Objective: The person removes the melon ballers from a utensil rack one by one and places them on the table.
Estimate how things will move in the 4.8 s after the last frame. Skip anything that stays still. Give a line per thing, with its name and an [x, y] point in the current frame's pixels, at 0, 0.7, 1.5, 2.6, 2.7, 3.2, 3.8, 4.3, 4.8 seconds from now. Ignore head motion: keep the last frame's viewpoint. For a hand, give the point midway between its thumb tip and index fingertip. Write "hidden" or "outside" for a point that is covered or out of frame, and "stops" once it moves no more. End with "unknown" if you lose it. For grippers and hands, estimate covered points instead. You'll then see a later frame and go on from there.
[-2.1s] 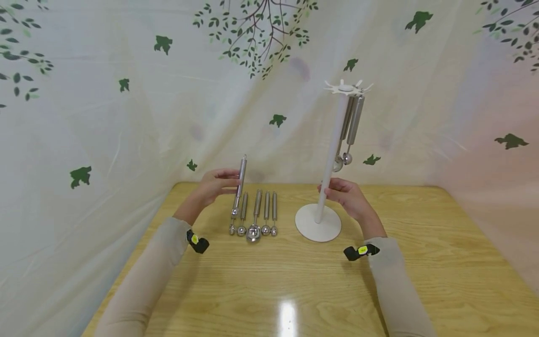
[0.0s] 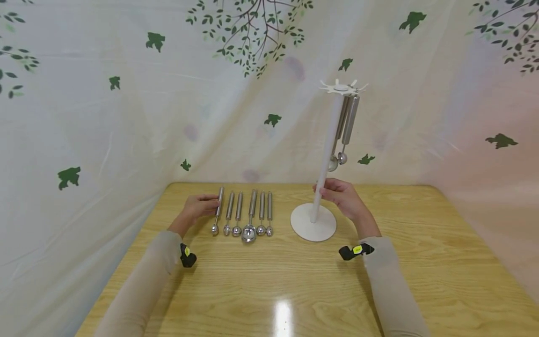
left hand: [220, 200] [222, 202] [223, 203] [224, 203] [223, 203] [219, 193] [266, 160] [326, 141] [345, 131]

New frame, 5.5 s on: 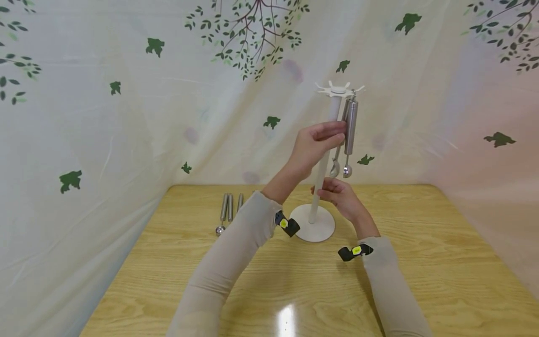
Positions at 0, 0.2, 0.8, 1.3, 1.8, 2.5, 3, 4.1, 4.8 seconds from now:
small steel melon baller: [350, 139] [351, 138] [353, 140] [353, 140] [352, 140] [356, 136] [352, 151] [270, 192] [220, 200]
left hand: [345, 130] [346, 131] [349, 133] [349, 132] [349, 131] [354, 126] [351, 143] [271, 186] [222, 191]

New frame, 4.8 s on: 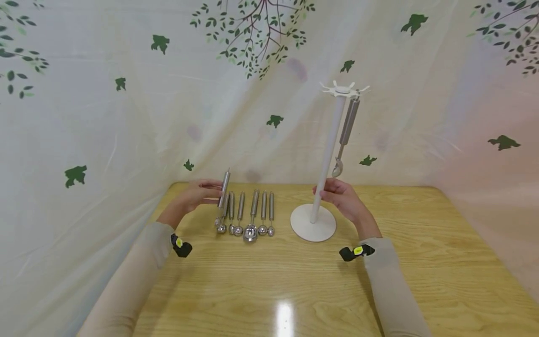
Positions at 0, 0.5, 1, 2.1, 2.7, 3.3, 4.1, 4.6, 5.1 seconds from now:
small steel melon baller: [222, 198] [211, 204] [210, 208] [215, 211] stops
left hand: [225, 189] [213, 194] [213, 200] [217, 203] [218, 205] [220, 204] [220, 205] [218, 198] [237, 180]

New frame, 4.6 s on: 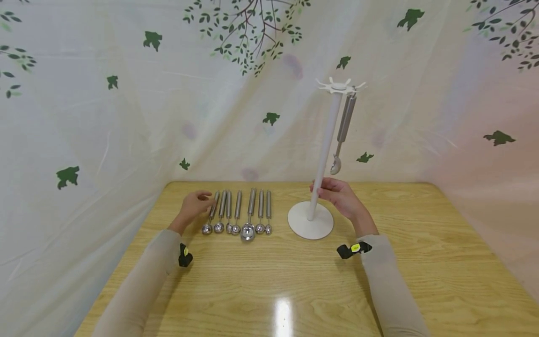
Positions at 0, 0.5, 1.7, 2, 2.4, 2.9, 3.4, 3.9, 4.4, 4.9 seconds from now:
large steel melon baller: [343, 133] [343, 133] [343, 133] [348, 135] [354, 135] [358, 136] stops
left hand: [215, 198] [234, 179] [346, 135] [353, 133] [355, 129] stops

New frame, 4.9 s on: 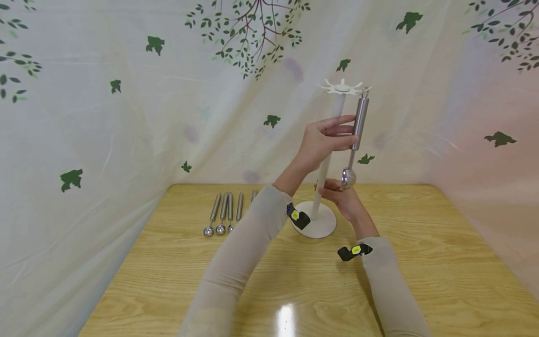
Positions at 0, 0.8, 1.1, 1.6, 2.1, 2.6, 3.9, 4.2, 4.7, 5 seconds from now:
large steel melon baller: [356, 140] [359, 135] [361, 140] [350, 150] [327, 165] [293, 175] [224, 189] [212, 193] [200, 197] [197, 201]
left hand: [356, 128] [359, 123] [361, 128] [349, 141] [328, 155] [294, 166] [224, 178] [213, 181] [200, 186] [198, 189]

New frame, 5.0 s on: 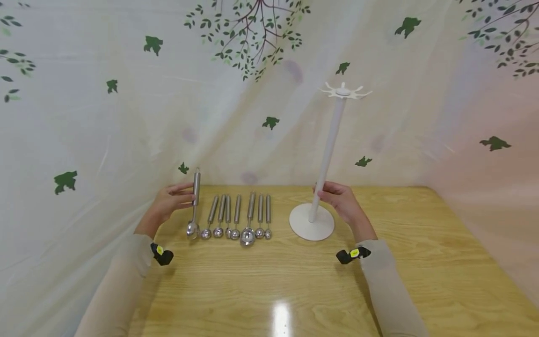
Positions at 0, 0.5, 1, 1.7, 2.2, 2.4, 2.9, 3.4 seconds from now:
large steel melon baller: [195, 203] [197, 211] [199, 214] stops
left hand: [195, 190] [198, 197] [202, 201] [205, 205] stops

